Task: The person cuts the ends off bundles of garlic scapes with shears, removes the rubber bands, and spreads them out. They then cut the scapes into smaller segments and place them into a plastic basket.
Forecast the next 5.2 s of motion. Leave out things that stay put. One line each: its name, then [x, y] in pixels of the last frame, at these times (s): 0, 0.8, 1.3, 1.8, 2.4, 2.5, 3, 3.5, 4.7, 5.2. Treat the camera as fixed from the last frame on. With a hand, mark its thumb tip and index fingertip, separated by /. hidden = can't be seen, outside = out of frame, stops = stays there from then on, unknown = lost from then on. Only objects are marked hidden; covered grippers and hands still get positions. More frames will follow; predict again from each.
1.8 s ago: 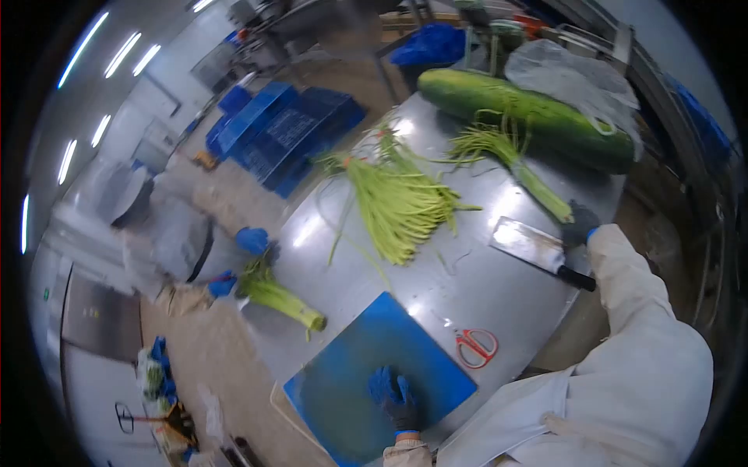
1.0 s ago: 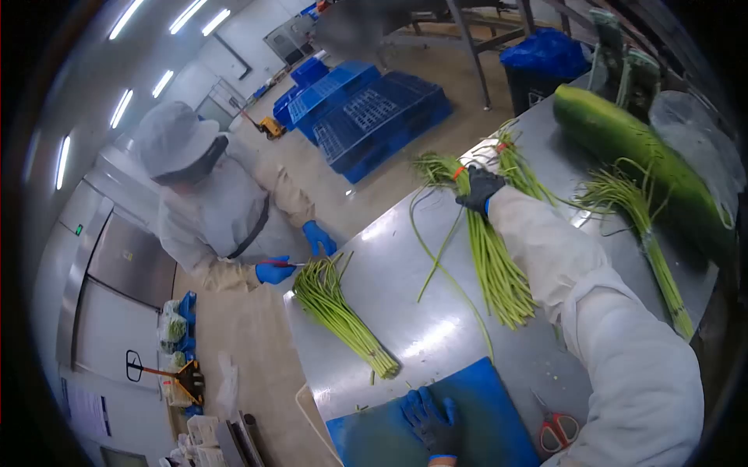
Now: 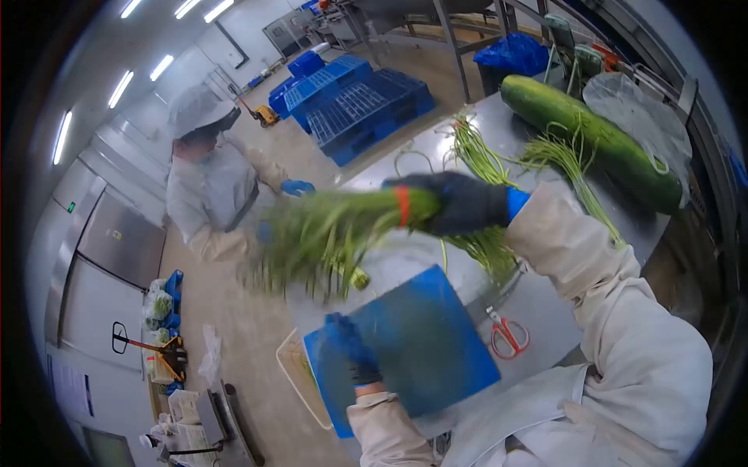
large bunch of garlic scapes: [392, 216] [430, 333] [437, 313] [441, 310] [440, 315] [440, 315] [441, 315] [452, 316] [437, 311] [443, 320]
red-handled shears: [504, 330] [504, 333] [515, 334] [531, 346] [489, 291] [484, 290] [467, 277] [511, 294] [487, 313] [521, 347]
orange rubber band: [403, 207] [371, 389] [377, 374] [374, 371] [371, 369] [372, 368] [375, 368] [381, 368] hidden hidden
left hand: [353, 321]/[345, 314] [333, 404]/[312, 387] [444, 344]/[423, 311] [420, 285]/[415, 281] [415, 286]/[410, 281] [414, 290]/[408, 286] [421, 296]/[415, 292] [462, 272]/[451, 261] [415, 279]/[403, 269] [441, 304]/[433, 284]
right hand: [427, 231]/[393, 183] [503, 351]/[512, 335] [520, 339]/[526, 331] [532, 369]/[529, 361] [488, 303]/[489, 312] [484, 301]/[482, 309] [468, 293]/[462, 287] [509, 299]/[508, 312] [493, 310]/[487, 330] [528, 339]/[520, 360]

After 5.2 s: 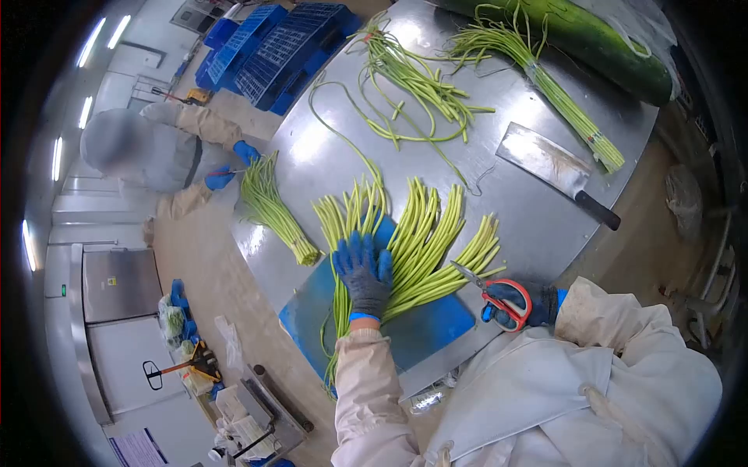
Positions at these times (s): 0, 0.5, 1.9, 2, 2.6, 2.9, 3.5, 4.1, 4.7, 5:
large bunch of garlic scapes: [394, 271] [394, 265] [377, 256] [378, 259] [383, 279] [393, 269] [389, 269] [390, 278] [390, 283] [397, 274]
red-handled shears: [489, 290] [529, 278] [555, 280] [552, 279] [537, 282] [536, 279] [496, 266] [526, 259] stops
left hand: [384, 256]/[368, 236] [366, 257]/[359, 250] [405, 263]/[396, 250] [428, 275]/[412, 255] [431, 277]/[400, 253] [423, 252]/[406, 234] [425, 249]/[420, 246] [441, 285]/[411, 254] [380, 259]/[349, 242] [376, 266]/[363, 258]
right hand: [494, 283]/[488, 309] [538, 271]/[526, 295] [564, 276]/[549, 291] [562, 275]/[546, 290] [546, 276]/[533, 294] [548, 277]/[531, 301] [490, 294]/[504, 275] [518, 280]/[525, 268] [519, 278]/[526, 275] [518, 280]/[525, 277]

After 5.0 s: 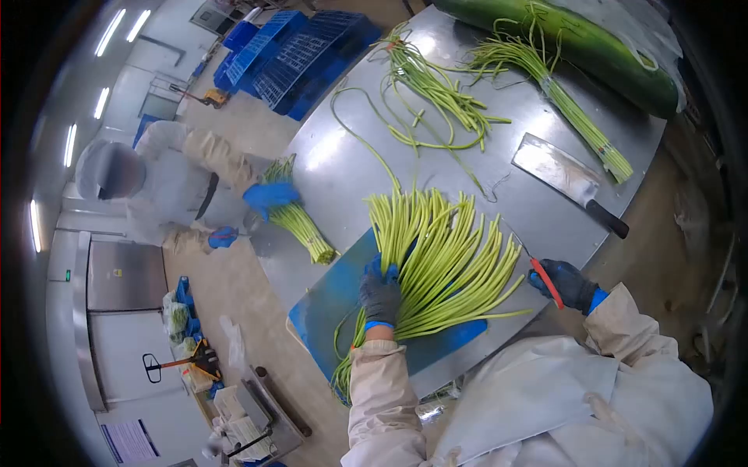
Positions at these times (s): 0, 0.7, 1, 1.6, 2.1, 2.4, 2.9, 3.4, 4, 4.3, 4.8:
large bunch of garlic scapes: [413, 276] [411, 282] [411, 280] [382, 280] [365, 305] [371, 301] [369, 309] [376, 304] stops
red-handled shears: [534, 264] [535, 267] [545, 266] [515, 281] [429, 355] [383, 392] [387, 398] [373, 390] [368, 385] [376, 379] [368, 387]
left hand: [393, 267]/[380, 258] [383, 264]/[361, 249] [415, 292]/[390, 263] [430, 317]/[405, 293] [342, 385]/[329, 378] [366, 380]/[347, 367] [349, 384]/[339, 374] [364, 373]/[348, 361] [374, 381]/[353, 368] [377, 379]/[357, 366] [380, 381]/[357, 366]
right hand: [530, 284]/[537, 281] [530, 286]/[536, 286] [540, 285]/[543, 283] [517, 294]/[514, 299] [433, 352]/[431, 368] [389, 384]/[381, 403] [385, 402]/[393, 410] [376, 397]/[374, 398] [362, 387]/[356, 381] [364, 390]/[368, 377] [361, 398]/[364, 390]

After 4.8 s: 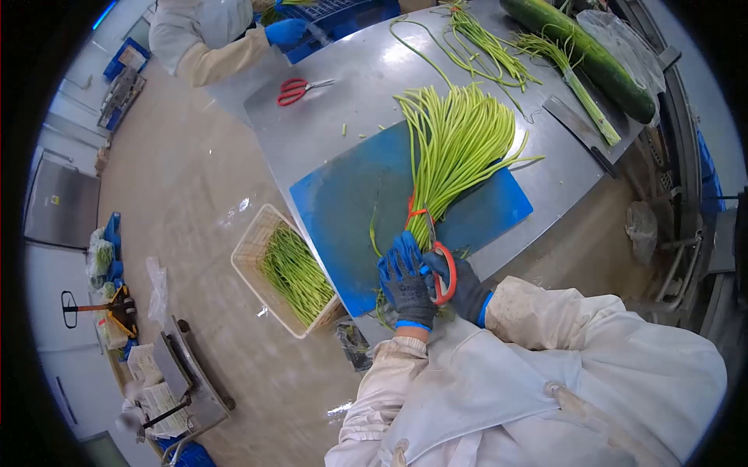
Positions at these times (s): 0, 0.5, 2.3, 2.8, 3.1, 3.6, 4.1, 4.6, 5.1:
large bunch of garlic scapes: [444, 161] [449, 159] [447, 172] [420, 160] [437, 151] [424, 173] stops
red-handled shears: [436, 250] [435, 243] [487, 178] [437, 126] [505, 160] [525, 208] [503, 213] [496, 217] [486, 214]
orange rubber band: [418, 212] [418, 212] [356, 375] [451, 349] stops
left hand: [427, 262]/[405, 235] [430, 262]/[411, 235] [349, 378]/[340, 375] [413, 244]/[400, 211] [432, 225]/[412, 195] [473, 212]/[461, 193] [462, 221]/[448, 203] [452, 209]/[442, 201] [452, 211]/[442, 202]
right hand: [425, 266]/[422, 259] [420, 264]/[415, 264] [495, 206]/[490, 196] [443, 146]/[444, 144] [508, 175]/[505, 182] [534, 217]/[529, 227] [511, 220]/[505, 233] [503, 228]/[495, 238] [492, 227]/[486, 238]

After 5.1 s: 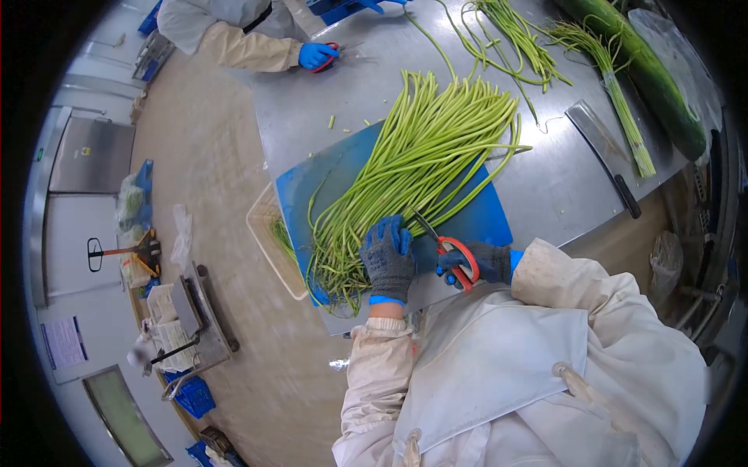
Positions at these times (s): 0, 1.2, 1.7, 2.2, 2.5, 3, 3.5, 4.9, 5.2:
red-handled shears: [442, 242] [442, 235] [442, 235] [450, 236] [437, 236] [415, 229] [416, 231] [373, 237] [375, 239]
left hand: [406, 232]/[399, 220] [407, 238]/[401, 230] [406, 232]/[400, 227] [417, 237]/[412, 227] [325, 302]/[327, 289] [312, 334]/[295, 326] [371, 216]/[362, 204] [336, 221]/[329, 218] [336, 225]/[329, 222]
right hand: [441, 260]/[439, 266] [439, 247]/[440, 261] [446, 259]/[445, 248] [451, 262]/[454, 261] [442, 250]/[440, 263] [414, 234]/[414, 249] [413, 250]/[421, 258] [370, 249]/[376, 260] [371, 254]/[382, 263]

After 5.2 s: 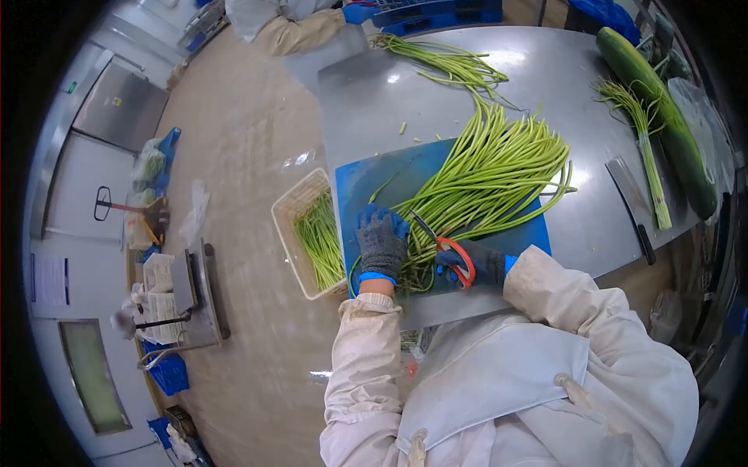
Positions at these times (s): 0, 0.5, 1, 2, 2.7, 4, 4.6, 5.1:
red-handled shears: [441, 244] [456, 252] [444, 266] [455, 252] [461, 253] [479, 297] [451, 310] [454, 303]
left hand: [402, 224]/[396, 220] [367, 244]/[360, 238] [363, 297]/[349, 285] [418, 271]/[409, 267] [427, 273]/[421, 269] [419, 290]/[416, 283] [408, 294]/[405, 288] [379, 323]/[375, 318]
right hand: [436, 256]/[442, 268] [456, 274]/[458, 279] [450, 286]/[452, 288] [468, 266]/[463, 264] [473, 273]/[468, 267] [469, 317]/[473, 319] [447, 330]/[448, 335] [449, 322]/[447, 330]

